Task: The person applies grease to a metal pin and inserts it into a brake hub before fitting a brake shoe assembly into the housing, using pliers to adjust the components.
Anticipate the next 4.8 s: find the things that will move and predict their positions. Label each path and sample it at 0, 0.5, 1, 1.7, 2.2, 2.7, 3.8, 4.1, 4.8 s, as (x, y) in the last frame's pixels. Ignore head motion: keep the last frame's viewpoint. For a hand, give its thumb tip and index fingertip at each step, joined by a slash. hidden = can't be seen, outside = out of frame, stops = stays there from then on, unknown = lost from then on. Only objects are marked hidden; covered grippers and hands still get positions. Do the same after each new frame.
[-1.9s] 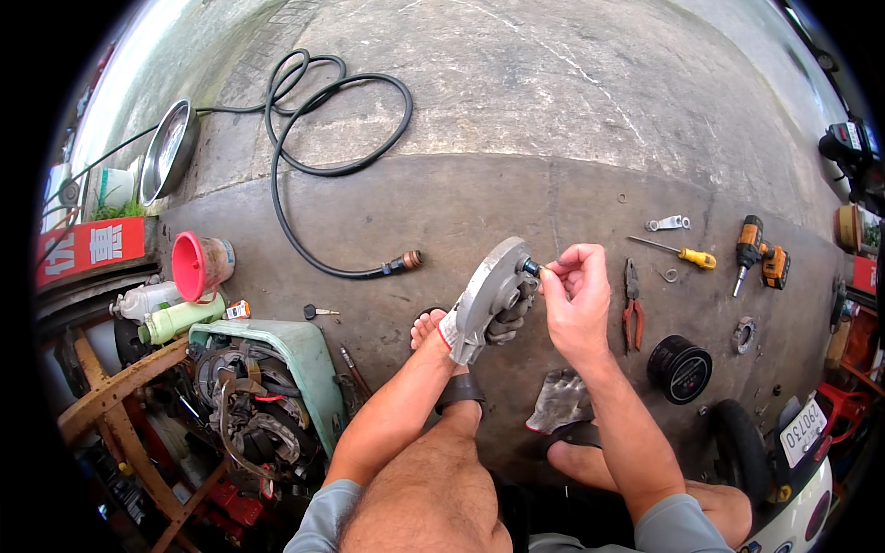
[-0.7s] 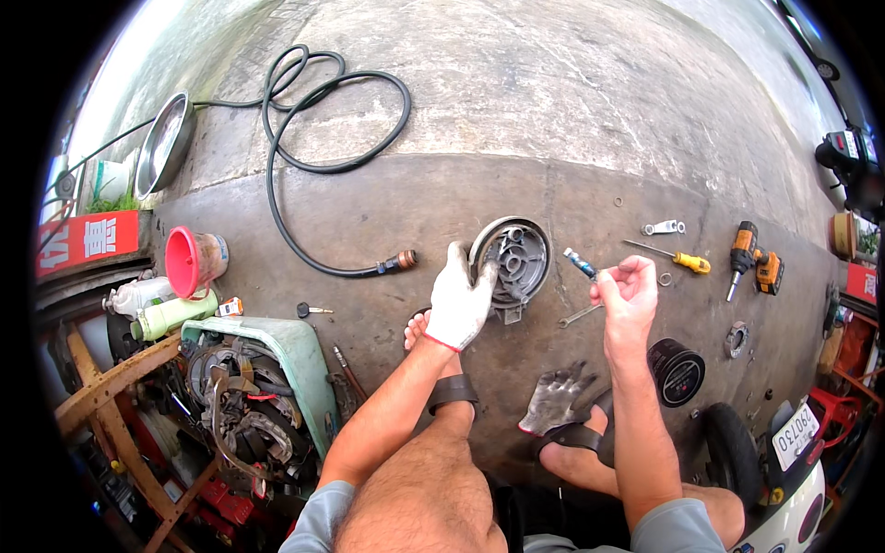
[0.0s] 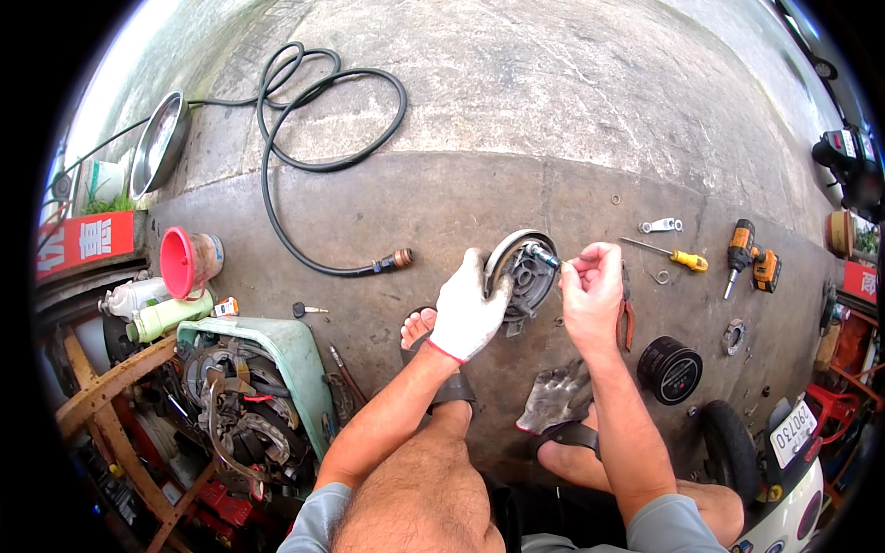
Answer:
round silver brake hub plate: (521, 276) (526, 274) (533, 273) (500, 247) (498, 240) (494, 241) stops
greased metal cam pin: (545, 256) (546, 258) (546, 263) (489, 221) (489, 216) (489, 210) (480, 209) stops
dirty crumpled rag: hidden hidden hidden hidden hidden hidden (206, 372) (196, 397) (388, 285)
left hand: (506, 278)/(488, 264) (513, 281)/(497, 273) (521, 284)/(508, 274) (477, 246)/(466, 238) (485, 235)/(464, 231) (472, 246)/(458, 239) (190, 399)/(189, 390) (165, 424)/(163, 412) (333, 284)/(361, 271)
right hand: (565, 268)/(580, 256) (557, 258)/(573, 248) (562, 259)/(578, 248) (586, 259)/(593, 247) (586, 281)/(593, 269) (590, 271)/(596, 255) (577, 294)/(583, 263) (497, 329)/(489, 284) (401, 384)/(378, 319)

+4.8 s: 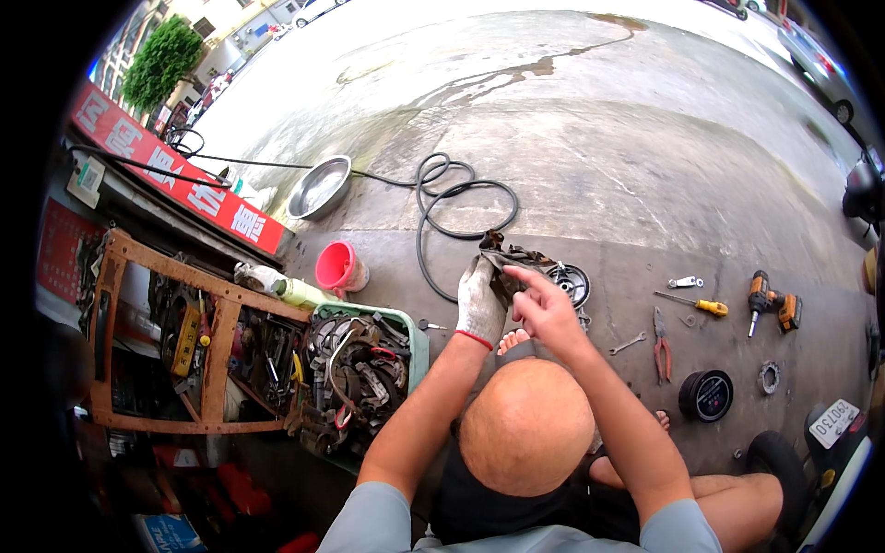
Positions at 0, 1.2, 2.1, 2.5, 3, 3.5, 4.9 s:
dirty crumpled rag: (514, 261) (512, 296) hidden hidden (453, 351) stops
stained white work glove: (609, 412) (609, 412) (602, 416) (570, 357) (606, 340) (606, 325) (632, 318)
left hand: (485, 259)/(501, 257) (509, 291)/(513, 277) (514, 322)/(517, 309) (571, 350)/(570, 335) (590, 344)/(588, 321) (613, 333)/(610, 343) (645, 374)/(645, 366)
right hand: (514, 302)/(509, 269) (536, 342)/(538, 315) (606, 430)/(612, 424) (583, 376)/(589, 366) (620, 353)/(624, 350) (613, 349)/(615, 335) (639, 307)/(616, 313)

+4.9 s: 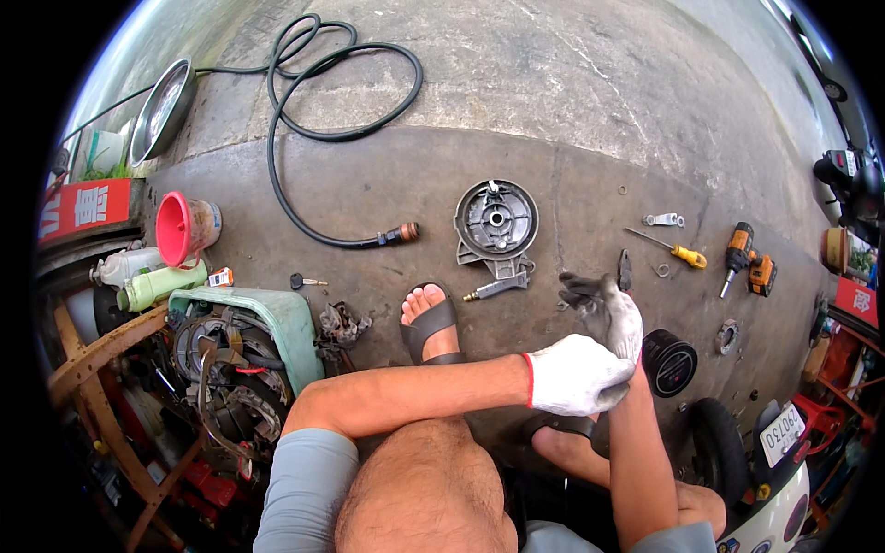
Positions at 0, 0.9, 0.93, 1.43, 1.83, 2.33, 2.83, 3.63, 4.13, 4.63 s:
round silver brake hub plate: (496, 220) (496, 220) (501, 222) (498, 234) (496, 244) (433, 265) (430, 267) (408, 267) (353, 225) (362, 247)
greased metal cam pin: (494, 189) (494, 189) (492, 189) (485, 200) (479, 210) (461, 234) (453, 236) (431, 238) (378, 182) (388, 209)
dirty crumpled rag: (343, 322) (343, 322) (343, 322) (343, 322) (343, 322) (343, 322) (343, 322) (343, 322) (394, 293) (468, 253)
left hand: (613, 389)/(613, 374) (492, 197)/(476, 181) (481, 189)/(462, 174) (480, 200)/(475, 192) (465, 208)/(469, 196) (437, 233)/(472, 230) (441, 239)/(470, 234) (409, 244)/(444, 235) (351, 189)/(402, 170) (360, 213)/(408, 200)
right hand: (614, 278)/(574, 272) (541, 240)/(542, 232) (537, 237)/(540, 228) (526, 244)/(543, 229) (520, 263)/(535, 242) (513, 302)/(511, 279) (504, 300)/(500, 277) (600, 259)/(600, 253) (393, 324)/(393, 315) (473, 265)/(472, 239)

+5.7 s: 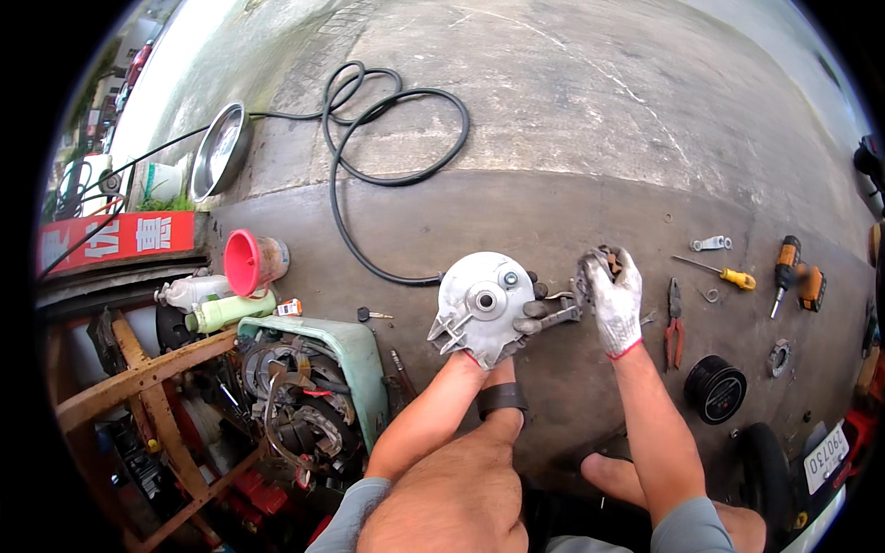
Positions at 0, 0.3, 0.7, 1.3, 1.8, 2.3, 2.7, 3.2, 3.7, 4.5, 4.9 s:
round silver brake hub plate: (484, 303) (464, 296) (458, 290) (483, 301) (489, 303) (492, 303) stops
greased metal cam pin: (510, 279) (485, 270) (477, 263) (508, 280) (516, 283) stops
dirty crumpled rag: (595, 274) (592, 285) (580, 321) (545, 370) stops
left hand: (487, 278)/(522, 275) (464, 273)/(492, 269) (456, 270)/(482, 262) (478, 281)/(505, 276) (484, 276)/(509, 271) (487, 276)/(516, 273) (466, 275)/(495, 268) (497, 284)/(507, 271) (508, 288)/(510, 270) (466, 275)/(505, 276) (472, 290)/(493, 271)
right hand: (590, 257)/(595, 254) (583, 283)/(586, 277) (567, 326)/(578, 314) (545, 307)/(549, 291) (527, 293)/(530, 277) (525, 292)/(528, 280) (522, 295)/(529, 284) (526, 297)/(531, 281) (529, 283)/(537, 282) (541, 287)/(542, 283) (541, 289)/(541, 284)

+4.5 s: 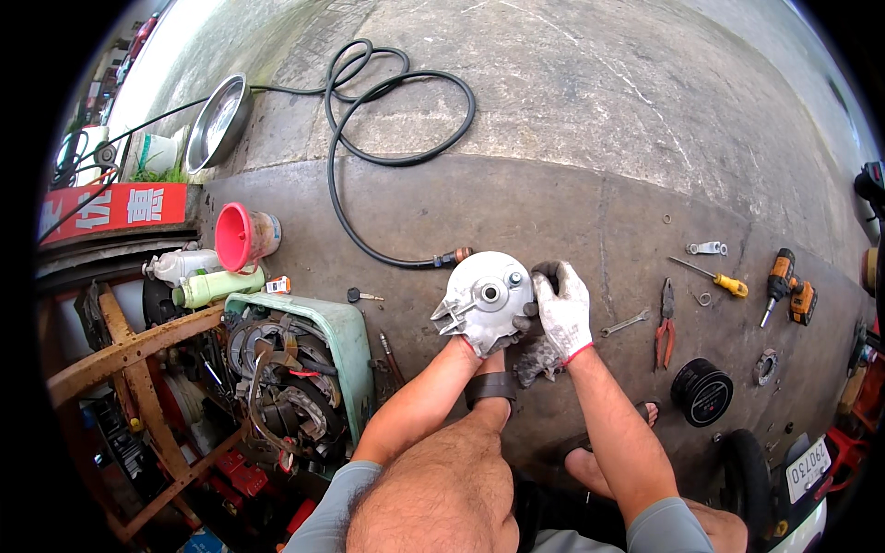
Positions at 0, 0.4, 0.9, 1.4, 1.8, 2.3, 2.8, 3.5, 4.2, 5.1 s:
round silver brake hub plate: (488, 296) (488, 296) (495, 290) (566, 260) (577, 230) (589, 203) (533, 223) (496, 237) (488, 243) (493, 259)
greased metal cam pin: (514, 278) (514, 278) (525, 267) hidden hidden hidden (553, 194) (511, 219) (506, 221) (514, 233)
left hand: (462, 260)/(503, 264) (467, 276)/(490, 258) (474, 249)/(509, 256) (541, 238)/(535, 223) (570, 205)/(551, 192) (584, 176)/(567, 165) (509, 198)/(526, 194) (496, 236)/(532, 235) (496, 234)/(529, 231) (528, 262)/(523, 233)
right hand: (538, 277)/(539, 274) (538, 279)/(538, 274) (558, 281)/(552, 276) (598, 273)/(601, 251) (606, 247)/(611, 227) (608, 225)/(617, 207) (539, 257)/(562, 211) (460, 289)/(458, 252) (459, 306)/(450, 279) (552, 248)/(562, 236)

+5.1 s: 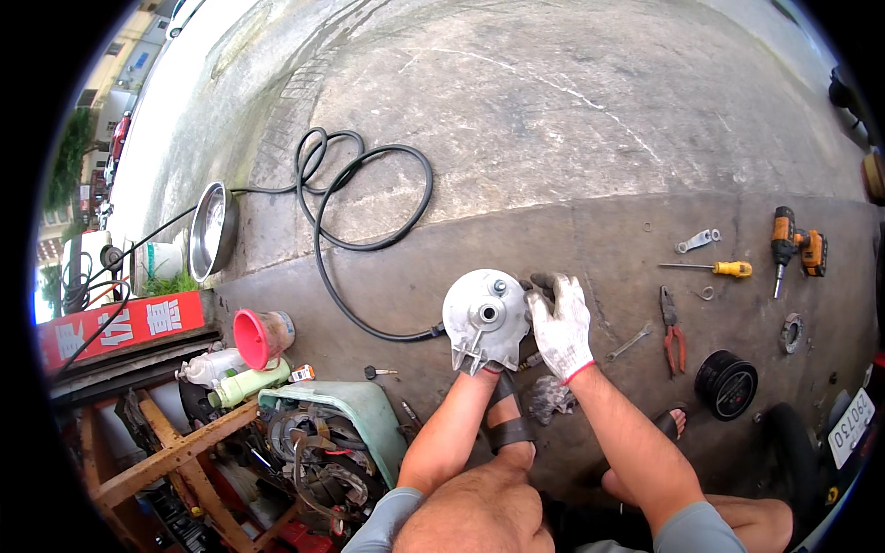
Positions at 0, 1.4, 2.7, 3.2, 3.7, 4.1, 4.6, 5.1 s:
round silver brake hub plate: (485, 315) (495, 322) (491, 319) (495, 324) (496, 318) (499, 319) stops
left hand: (519, 310)/(507, 284) (528, 309)/(514, 285) (471, 303)/(500, 292) (478, 302)/(503, 295) (479, 296)/(505, 289) (473, 295)/(504, 288) (479, 294)/(506, 288) (454, 303)/(514, 284)
right hand: (533, 297)/(540, 281) (536, 293)/(539, 286) (513, 342)/(510, 335) (517, 347)/(515, 338) (519, 341)/(516, 325) (523, 341)/(519, 324) stops

